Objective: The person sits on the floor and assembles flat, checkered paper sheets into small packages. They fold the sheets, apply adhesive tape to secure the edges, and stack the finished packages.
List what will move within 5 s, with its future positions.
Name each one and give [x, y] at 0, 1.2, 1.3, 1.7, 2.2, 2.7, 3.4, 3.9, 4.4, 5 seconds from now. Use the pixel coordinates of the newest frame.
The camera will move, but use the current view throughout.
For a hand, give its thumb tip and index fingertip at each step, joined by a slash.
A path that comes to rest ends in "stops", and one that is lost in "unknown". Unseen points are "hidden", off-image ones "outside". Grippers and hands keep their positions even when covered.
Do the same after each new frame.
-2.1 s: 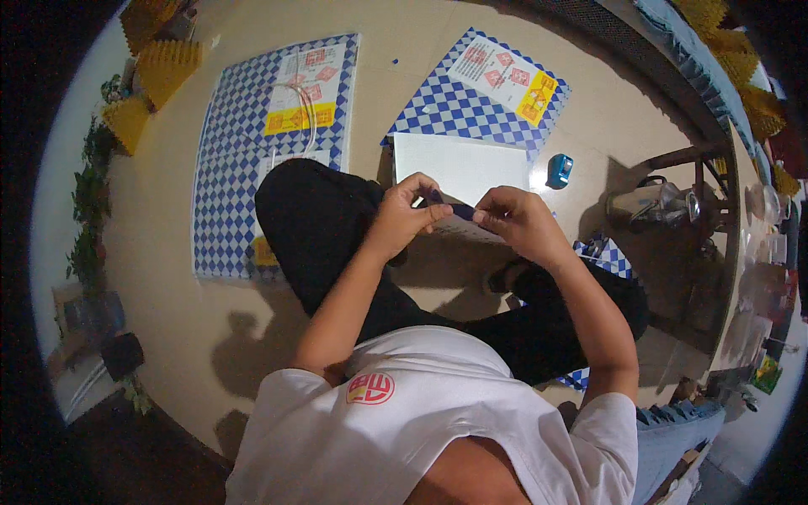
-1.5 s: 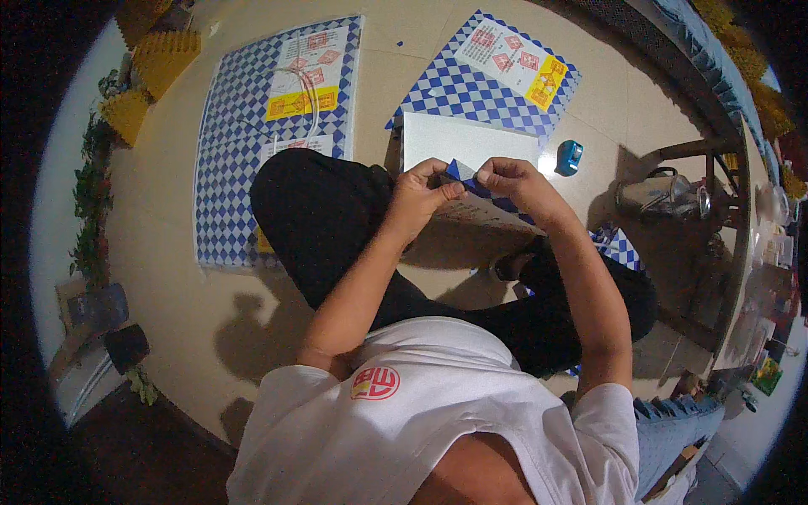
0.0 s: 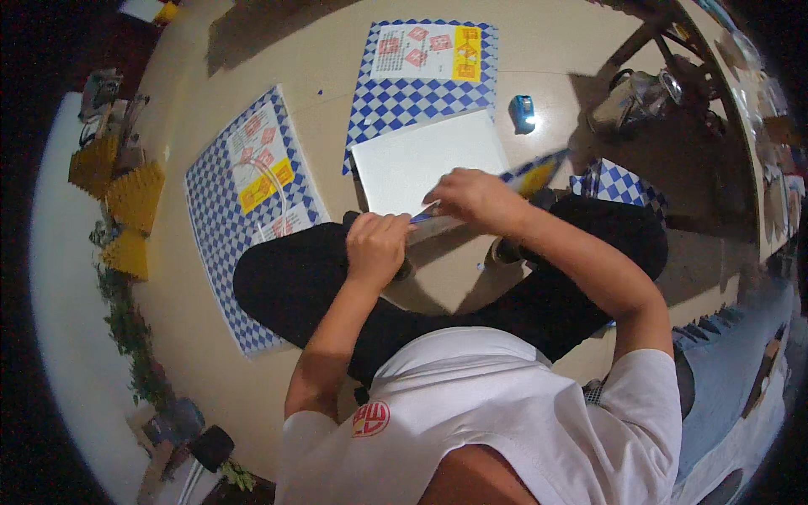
blue checkered paper sheet with white back: [436, 187] [449, 174] [454, 157] [507, 164] [472, 209] [480, 185] [479, 195] [464, 190] [438, 203] [431, 199]
left hand: [412, 228]/[409, 220] [344, 219]/[342, 213] [337, 212]/[335, 207] [384, 205]/[374, 175] [351, 190]/[330, 187] [334, 150]/[325, 151] [318, 171]/[321, 173] [322, 174]/[327, 169] [340, 178]/[340, 177] [360, 192]/[330, 155]
right hand: [447, 213]/[434, 201] [556, 115]/[555, 110] [567, 100]/[562, 97] [512, 113]/[519, 102] [480, 176]/[481, 164] [581, 153]/[579, 143] [546, 193]/[545, 183] [547, 192]/[548, 187] [366, 184]/[376, 175] [370, 175]/[378, 182]

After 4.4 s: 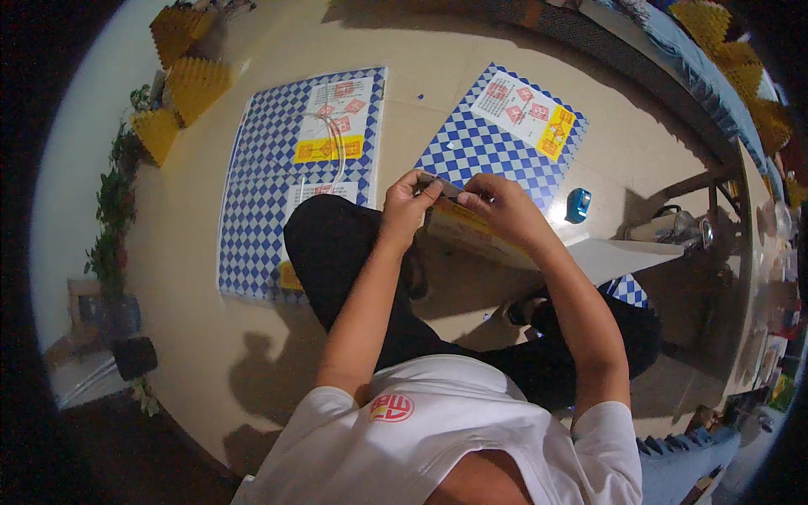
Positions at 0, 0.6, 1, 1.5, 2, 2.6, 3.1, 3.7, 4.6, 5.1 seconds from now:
blue checkered paper sheet with white back: [511, 246] [508, 241] [524, 252] [530, 251] [545, 248] stops
left hand: [441, 183]/[440, 182] [452, 205]/[444, 159] [455, 206]/[477, 189] [466, 220]/[481, 196] [478, 225]/[496, 213] [474, 220]/[495, 207] [471, 221]/[493, 207] [466, 219]/[489, 205] [468, 221]/[488, 203] [470, 219]/[485, 200]
right hand: [463, 201]/[471, 198] [467, 195]/[466, 204] [472, 203]/[464, 202] [520, 229]/[523, 234] [568, 246]/[571, 247] [561, 260]/[563, 252] [569, 269]/[570, 262] [567, 272]/[569, 267] [575, 268]/[574, 261] [567, 254]/[566, 253]

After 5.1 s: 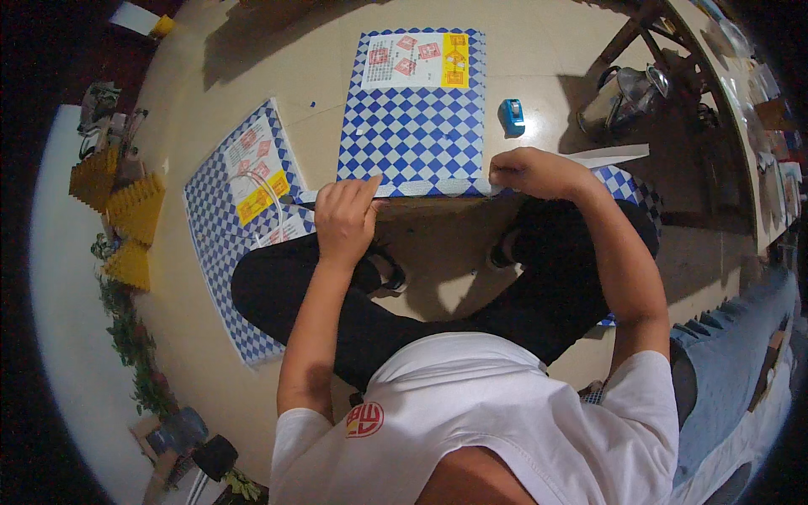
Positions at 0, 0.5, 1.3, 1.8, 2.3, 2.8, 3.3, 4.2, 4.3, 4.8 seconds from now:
blue checkered paper sheet with white back: [465, 191] [463, 194] [468, 186] [442, 184] [455, 189] [436, 167] [403, 113] [405, 87] stops
left hand: [375, 203]/[376, 178] [409, 199]/[437, 169] [415, 197]/[425, 181] [405, 199]/[404, 192] [395, 194]/[395, 186] [357, 190]/[366, 174] [306, 176]/[303, 160] [268, 225]/[273, 224] [267, 223]/[271, 223] [301, 246]/[305, 229]
right hand: [493, 182]/[496, 180] [496, 181]/[487, 176] [514, 175]/[504, 162] [491, 184]/[480, 171] [509, 165]/[500, 150] [520, 146]/[514, 139] [494, 133]/[490, 125] [589, 168]/[589, 177] [596, 179]/[595, 182] [606, 226]/[601, 211]

